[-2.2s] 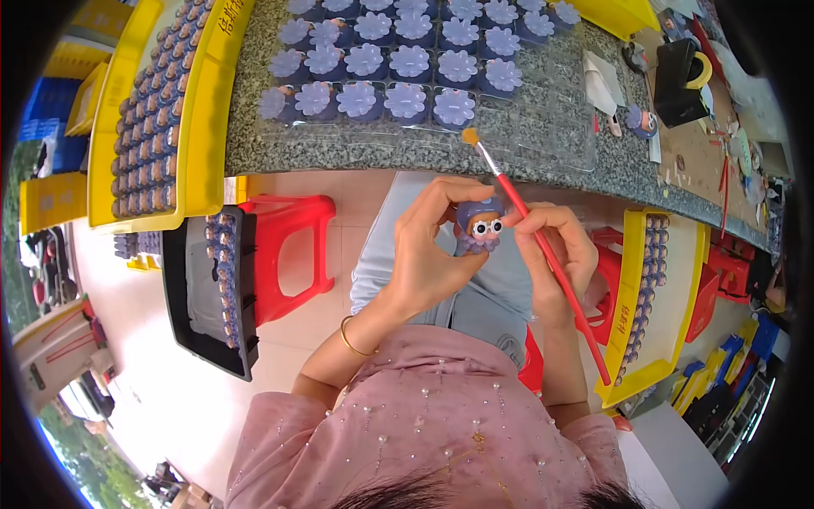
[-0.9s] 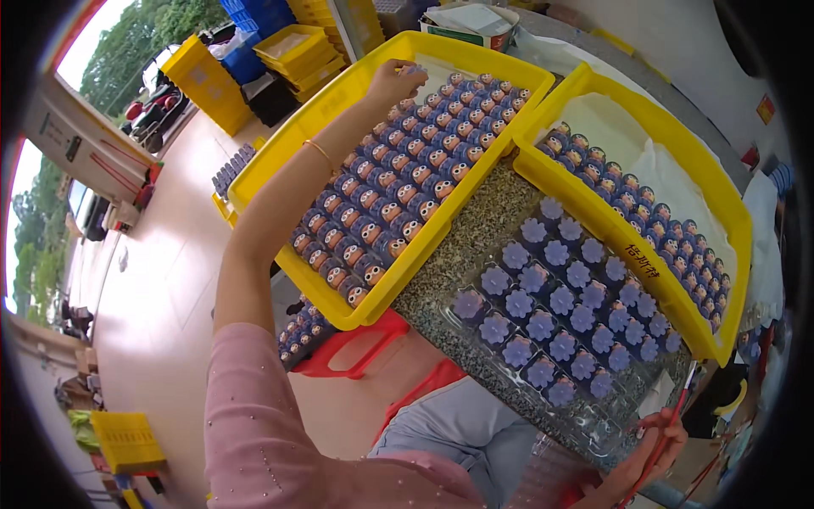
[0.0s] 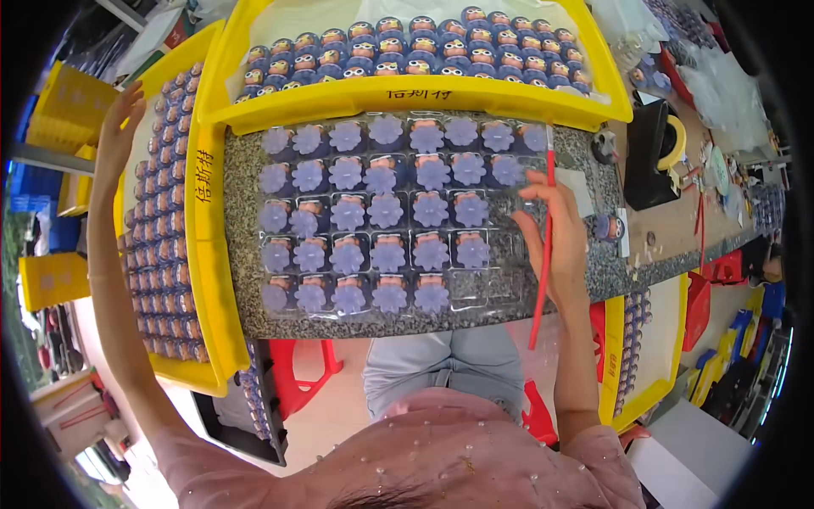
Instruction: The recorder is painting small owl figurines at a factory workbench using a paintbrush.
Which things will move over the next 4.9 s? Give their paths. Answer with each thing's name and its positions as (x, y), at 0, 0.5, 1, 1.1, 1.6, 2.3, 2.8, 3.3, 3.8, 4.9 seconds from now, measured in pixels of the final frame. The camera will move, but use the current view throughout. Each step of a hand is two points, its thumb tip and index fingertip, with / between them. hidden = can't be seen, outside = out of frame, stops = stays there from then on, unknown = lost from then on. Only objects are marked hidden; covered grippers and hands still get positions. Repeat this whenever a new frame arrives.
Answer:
red paintbrush: (548, 235) (572, 228) (637, 367) (626, 358) (564, 425) (593, 400) (581, 423) (600, 411) (573, 428) (521, 400)
purple owl figurine: (505, 172) (526, 184) (484, 351) (474, 352) (446, 357) (457, 364) (464, 358) (465, 363) (461, 368) (454, 381)
left hand: (140, 101)/(141, 85) (360, 358)/(357, 310) (471, 331)/(507, 329) (455, 327)/(494, 328) (417, 336)/(458, 336) (470, 368)/(452, 342) (470, 362)/(461, 338) (465, 362)/(467, 344) (462, 370)/(477, 348) (472, 384)/(459, 354)
right hand: (526, 215)/(535, 192) (525, 196)/(556, 192) (629, 365)/(624, 320) (633, 370)/(618, 328) (475, 412)/(482, 400) (533, 380)/(529, 372) (540, 412)/(539, 400) (550, 395)/(548, 380) (497, 408)/(503, 400) (501, 389)/(497, 385)

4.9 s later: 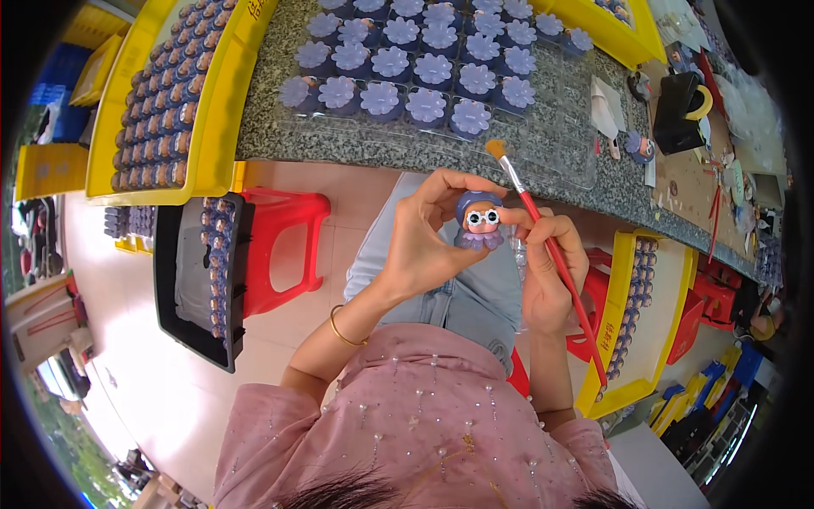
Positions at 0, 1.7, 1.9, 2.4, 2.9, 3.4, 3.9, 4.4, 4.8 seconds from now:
red paintbrush: (560, 261) (616, 142) (593, 79) (636, 98) (655, 238) (643, 228) (674, 124) (664, 153) (669, 115)
purple owl figurine: (576, 43) (576, 43) (576, 43) (577, 51) (493, 155) (474, 169) (489, 77) (491, 72) (494, 71)
left hand: (496, 241)/(491, 187) (170, 5)/outside outside (353, 87)/(378, 56) (473, 116)/(518, 150) (454, 136)/(508, 169) (496, 103)/(506, 42) (494, 97)/(510, 43) (494, 97)/(513, 43)
right hand: (537, 239)/(532, 237) (590, 108)/(596, 87) (581, 53)/(589, 30) (584, 66)/(620, 65) (601, 214)/(595, 187) (580, 178)/(569, 175) (628, 99)/(596, 98) (600, 88)/(583, 89) (626, 79)/(601, 74)

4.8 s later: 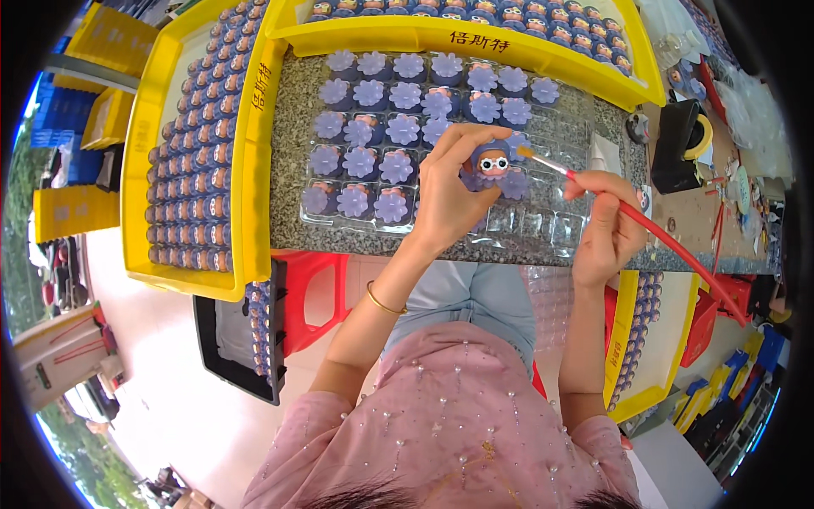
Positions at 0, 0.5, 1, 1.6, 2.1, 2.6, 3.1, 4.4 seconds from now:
red paintbrush: (645, 223) (589, 191) (593, 192) (646, 193) (649, 170) (643, 194) (649, 184) (595, 203)
right hand: (607, 191)/(585, 179) (586, 144)/(582, 120) (572, 143)/(570, 117) (561, 155)/(557, 163) (576, 153)/(570, 159) (562, 170)/(554, 170) (589, 165)/(577, 161) (567, 164)/(562, 144)

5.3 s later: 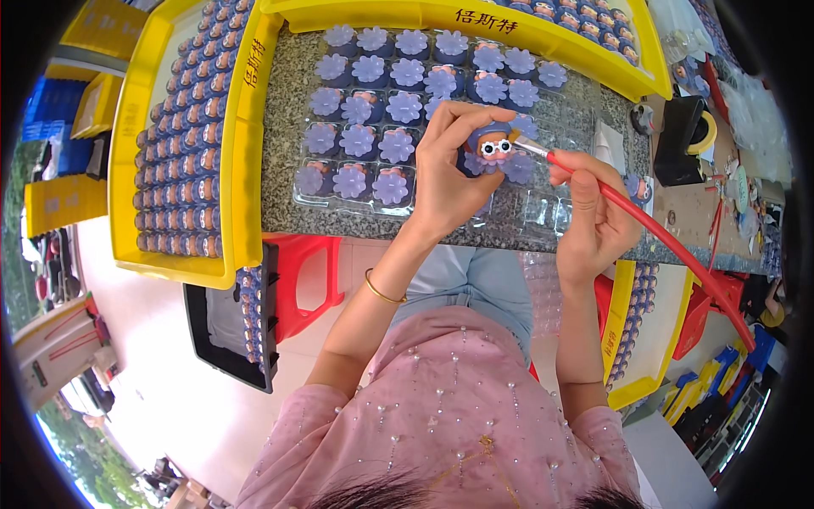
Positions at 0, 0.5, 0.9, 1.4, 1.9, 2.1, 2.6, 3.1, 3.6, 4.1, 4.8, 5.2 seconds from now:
red paintbrush: (651, 225) (586, 187) (561, 173) (575, 161) stops
purple owl figurine: (492, 148) (494, 146) (497, 155) (506, 159) (513, 170) (511, 155) (531, 165) (537, 171) (544, 159) (523, 150) (503, 134) (506, 138)
white cloth: (609, 145) (609, 145) (609, 145) (609, 145) (609, 145) (609, 145) (608, 152) (627, 139) (675, 142) (731, 78) (694, 36) (694, 37)
clear plastic bottle: hidden hidden hidden hidden hidden hidden hidden (677, 48) (677, 48) (677, 48) (678, 43) (718, 42)
left hand: (495, 168)/(508, 114) (493, 170)/(509, 117) (494, 170)/(521, 127) (505, 175)/(533, 140) (516, 180)/(539, 139) (516, 179)/(529, 125) (542, 205)/(542, 140) (553, 214)/(551, 144) (558, 200)/(559, 132) (537, 190)/(531, 118) (527, 173)/(509, 100) (533, 179)/(510, 105)
right hand: (574, 168)/(567, 157) (591, 151)/(585, 125) (590, 146)/(576, 109) (518, 179)/(530, 153) (538, 186)/(549, 159) (618, 181)/(624, 166) (617, 175)/(621, 170) (641, 140)/(641, 142) (705, 151)/(690, 136) (733, 70)/(736, 68) (674, 37)/(702, 34) (707, 48)/(724, 69)

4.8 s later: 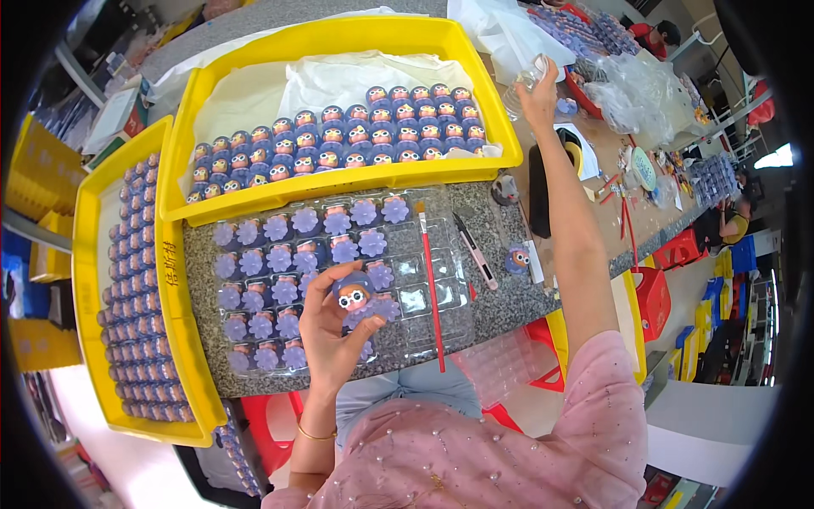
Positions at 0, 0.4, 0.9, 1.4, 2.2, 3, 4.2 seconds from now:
purple owl figurine: (355, 299) (357, 302) (373, 300) (375, 315) (404, 338) (407, 347) (404, 349)
white cloth: (541, 66) (540, 69) (540, 72) (540, 111) (419, 344) (423, 360) (410, 370)
clear plastic bottle: (523, 89) (565, 57) (526, 94) (521, 105) stops
left hand: (386, 319)/(351, 270) (391, 323)/(353, 274) (403, 323)/(369, 271) (404, 338)/(371, 289) (429, 358)/(407, 307) (433, 370)/(413, 315) (418, 357)/(408, 320)
right hand: (522, 80)/(548, 58) (557, 69)/(582, 77) (523, 82)/(554, 63) (554, 82)/(546, 78) (423, 346)/(419, 329) (428, 358)/(419, 340) (413, 349)/(413, 334)

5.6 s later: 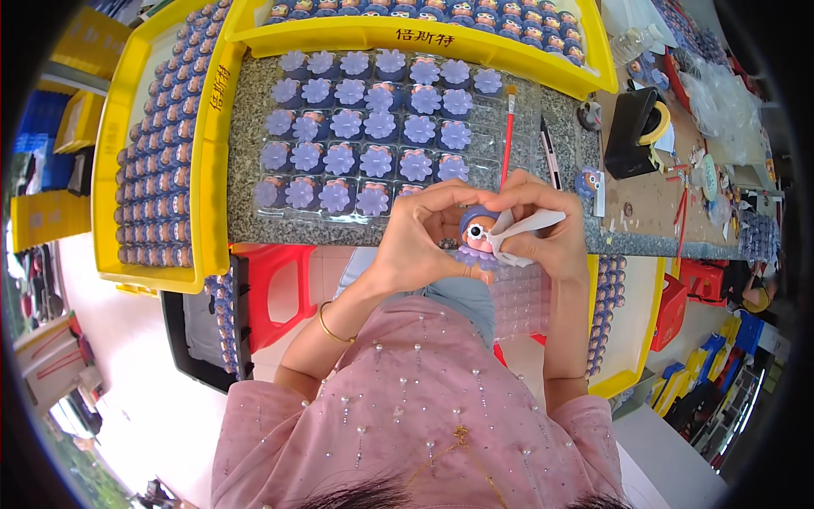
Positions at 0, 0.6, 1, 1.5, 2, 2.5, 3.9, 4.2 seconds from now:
red paintbrush: (506, 155) (506, 155) (506, 155) (506, 155) (497, 175) (679, 229) (462, 236) (481, 212)
purple owl figurine: (480, 234) (464, 221) (457, 198) (440, 184) (421, 181) (427, 177) (438, 180) (449, 176)
white cloth: (518, 233) (506, 224) (578, 147) (530, 139) stops
left hand: (495, 280)/(499, 199) (468, 227)/(483, 183) (477, 240)/(469, 162) (458, 222)/(448, 150) (450, 213)/(425, 145) (452, 215)/(435, 144) (437, 207)/(439, 143) (437, 202)/(430, 144)
right hand: (498, 250)/(493, 205) (472, 217)/(487, 195) (566, 131)/(573, 123) (524, 149)/(532, 129) (514, 146)/(529, 123) (658, 182)/(647, 131) (446, 202)/(470, 180) (480, 187)/(463, 176)

